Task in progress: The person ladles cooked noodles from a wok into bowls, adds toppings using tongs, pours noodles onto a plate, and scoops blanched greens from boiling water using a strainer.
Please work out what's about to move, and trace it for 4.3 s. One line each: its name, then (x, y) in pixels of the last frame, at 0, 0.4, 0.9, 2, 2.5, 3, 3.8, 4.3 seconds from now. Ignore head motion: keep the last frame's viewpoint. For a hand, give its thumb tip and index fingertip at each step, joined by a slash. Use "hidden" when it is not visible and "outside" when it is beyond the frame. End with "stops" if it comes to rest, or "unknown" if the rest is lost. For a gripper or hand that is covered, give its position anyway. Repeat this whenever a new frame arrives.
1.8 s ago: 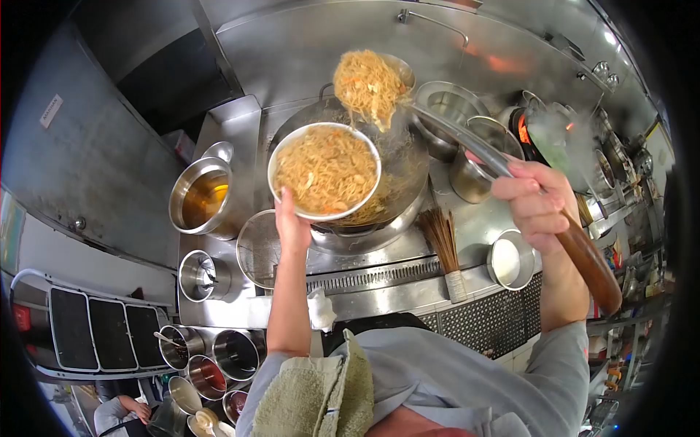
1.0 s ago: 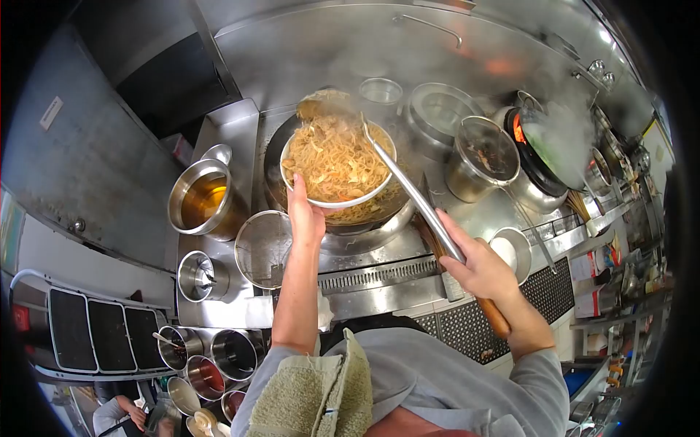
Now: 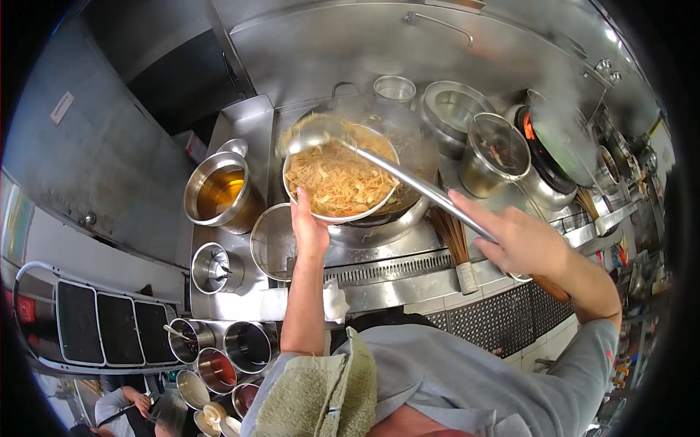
steel ladle with wooden handle: (402, 174) (416, 172) (436, 167) hidden hidden hidden hidden hidden
white bowl of noodles: (340, 174) (333, 174) (322, 182) outside hidden hidden hidden hidden
left hand: (300, 189)/(305, 178) (292, 194)/(299, 181) (281, 211)/(287, 195) outside unknown
right hand: (486, 246)/(458, 194) (467, 267)/(457, 212) (456, 238)/(453, 193) outside unknown

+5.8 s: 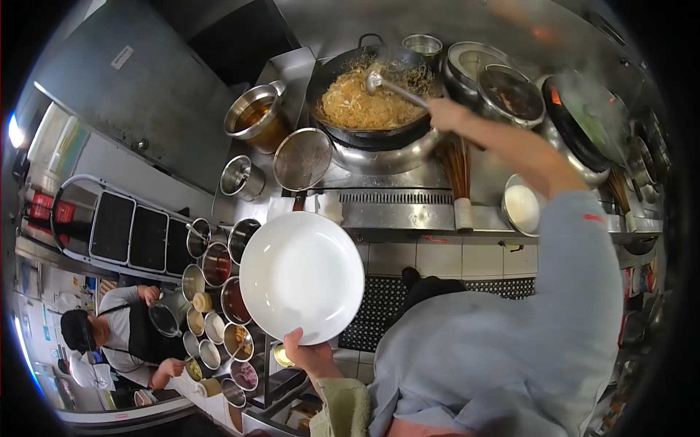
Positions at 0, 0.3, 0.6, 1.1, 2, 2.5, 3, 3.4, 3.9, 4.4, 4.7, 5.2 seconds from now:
steel ladle with wooden handle: (416, 99) (393, 79) (394, 89) (397, 92) (385, 53) (389, 74) (414, 73) (400, 94) (373, 104) (378, 57) (380, 50) (404, 59)
white ceramic bowl: (302, 277) (292, 240) (279, 214) (266, 150) (299, 98) (359, 65) (313, 100) (265, 186) (273, 172) (302, 113) (342, 74) (349, 74)
left hand: (296, 333)/(287, 307) (280, 273)/(274, 256) (255, 239)/(261, 225) (251, 168)/(241, 163) (273, 97)/(274, 101) (326, 71)/(342, 70) (274, 110)/(286, 105) (226, 188)/(237, 181) (235, 177)/(246, 171) (265, 117)/(274, 114) (306, 80)/(316, 80) (311, 82)/(323, 78)
right hand: (434, 116)/(434, 111) (400, 91)/(402, 89) (431, 111)/(422, 93) (416, 101)/(419, 100) (411, 59)/(397, 63) (411, 141)/(418, 109) (418, 89)/(414, 86) (430, 121)/(420, 98) (393, 111)/(386, 117) (404, 63)/(410, 69) (404, 72)/(401, 69) (429, 107)/(428, 83)

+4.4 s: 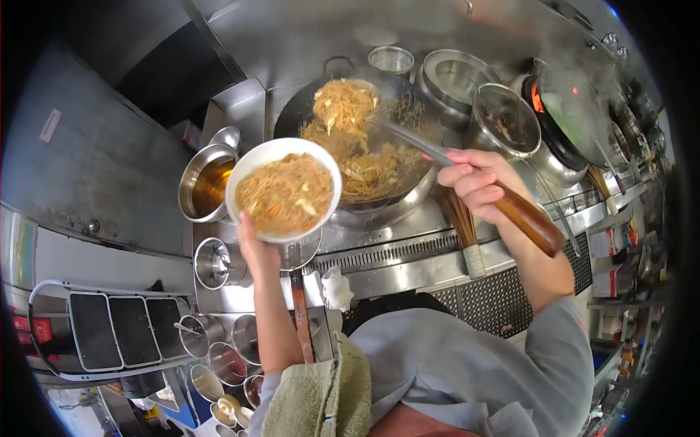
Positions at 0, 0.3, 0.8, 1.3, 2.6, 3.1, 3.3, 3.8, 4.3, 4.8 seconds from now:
steel ladle with wooden handle: (421, 143) (446, 152) (455, 143) (418, 173) hidden hidden hidden hidden (428, 220) (369, 164)
white ceramic bowl: (283, 190) (330, 133) (346, 137) (318, 226) (543, 420) outside outside outside stops
left hand: (242, 215)/(249, 202) (285, 152)/(295, 143) (298, 161)/(309, 146) (262, 252)/(270, 225) (557, 401)/(554, 402) (551, 428)/(545, 427) outside/(536, 433) (519, 393)/(516, 380) (344, 284)/(317, 288) (305, 286)/(323, 268)
right hand: (456, 152)/(466, 164) (490, 203)/(461, 169) (489, 219)/(476, 172) (435, 207)/(428, 183) outside outside outside (563, 420)/(569, 415) (477, 248)/(477, 228) (395, 186)/(389, 167)

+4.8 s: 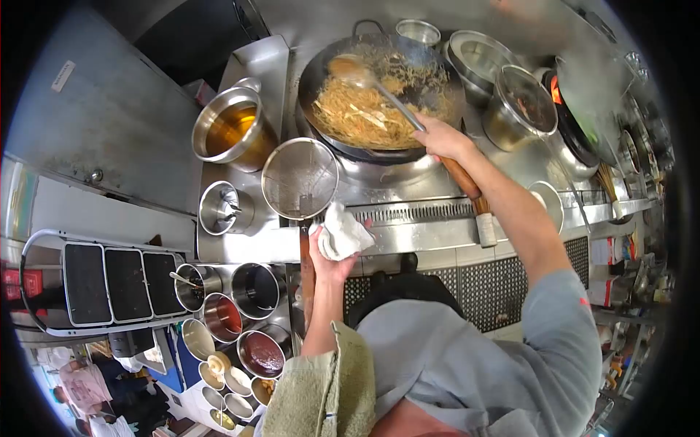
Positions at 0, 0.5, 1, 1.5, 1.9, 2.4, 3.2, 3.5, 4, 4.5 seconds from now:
steel ladle with wooden handle: (400, 107) (493, 123) (511, 137) (623, 368) (566, 420) (543, 394) outside outside outside outside
white cloth: (343, 233) (379, 160) (378, 208) (496, 244) (539, 367) (531, 353) (544, 396) stops
large black wok: (381, 94) (392, 89) (390, 103) (601, 143) (595, 379) (575, 358) (574, 419) stops
left hand: (320, 227)/(341, 211) (365, 138)/(385, 149) (375, 198)/(381, 194) (504, 251)/(509, 237) (544, 372)/(544, 374) (532, 357)/(535, 354) (546, 402)/(548, 399) stops
right hand: (421, 134)/(416, 118) (537, 179)/(521, 137) (516, 203)/(517, 167) (557, 409)/(587, 380) outside (524, 412)/(524, 402) outside outside outside outside

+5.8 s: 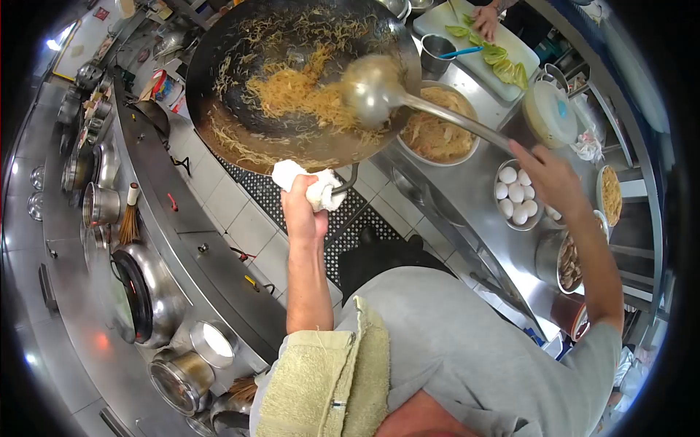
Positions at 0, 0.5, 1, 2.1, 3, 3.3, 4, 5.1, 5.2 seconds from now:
steel ladle with wooden handle: (459, 120) (468, 126) (494, 160) (494, 156) (509, 159) (374, 88) (408, 101) (479, 173) (490, 179)
white cloth: (311, 184) (338, 181) (346, 179) (347, 170) (338, 166) (336, 174) (325, 176) (342, 176) (341, 173)
large black wok: (303, 79) (309, 72) (309, 73) (306, 65) (302, 62) (306, 64) (305, 60) (312, 60) (313, 59)
left hand: (307, 178)/(310, 171) (344, 176)/(341, 167) (349, 173)/(344, 165) (353, 163)/(342, 153) (342, 158)/(334, 150) (341, 167)/(332, 157) (328, 170)/(321, 159) (345, 170)/(337, 161) (346, 167)/(337, 156)
right hand: (521, 172)/(504, 147) (518, 180)/(504, 152) (549, 220)/(537, 194) (529, 216)/(526, 190) (527, 233)/(532, 203) (431, 147)/(422, 116) (466, 178)/(459, 146) (507, 238)/(509, 214) (520, 250)/(522, 227)

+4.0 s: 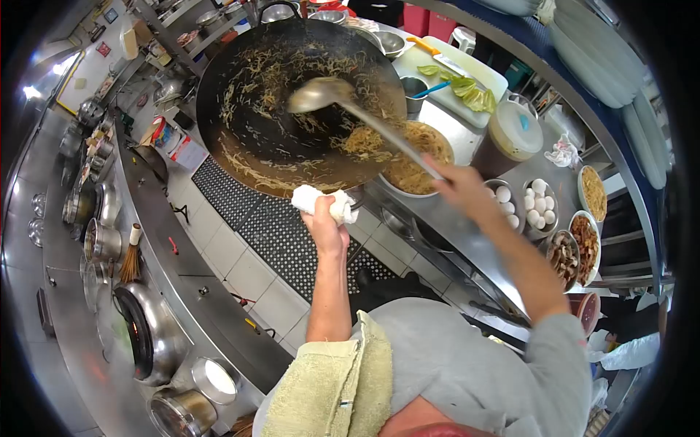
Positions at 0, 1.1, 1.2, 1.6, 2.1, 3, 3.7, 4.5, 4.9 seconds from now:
steel ladle with wooden handle: (390, 134) (458, 188) (469, 192) (466, 170) (490, 189) outside outside stops
white cloth: (325, 203) (339, 202) (339, 200) (333, 196) (302, 202) outside outside outside outside
large black wok: (302, 107) (309, 107) (309, 106) (308, 105) (294, 104) outside outside stops
left hand: (328, 197)/(321, 188) (342, 196)/(335, 189) (343, 194)/(334, 186) (338, 192)/(329, 182) (306, 196)/(307, 192) outside outside outside outside
right hand: (447, 192)/(436, 166) (493, 240)/(490, 217) (507, 249)/(504, 226) (507, 231)/(504, 207) (517, 244)/(515, 217) outside outside (208, 286)/(212, 284) (104, 290)/(103, 292)

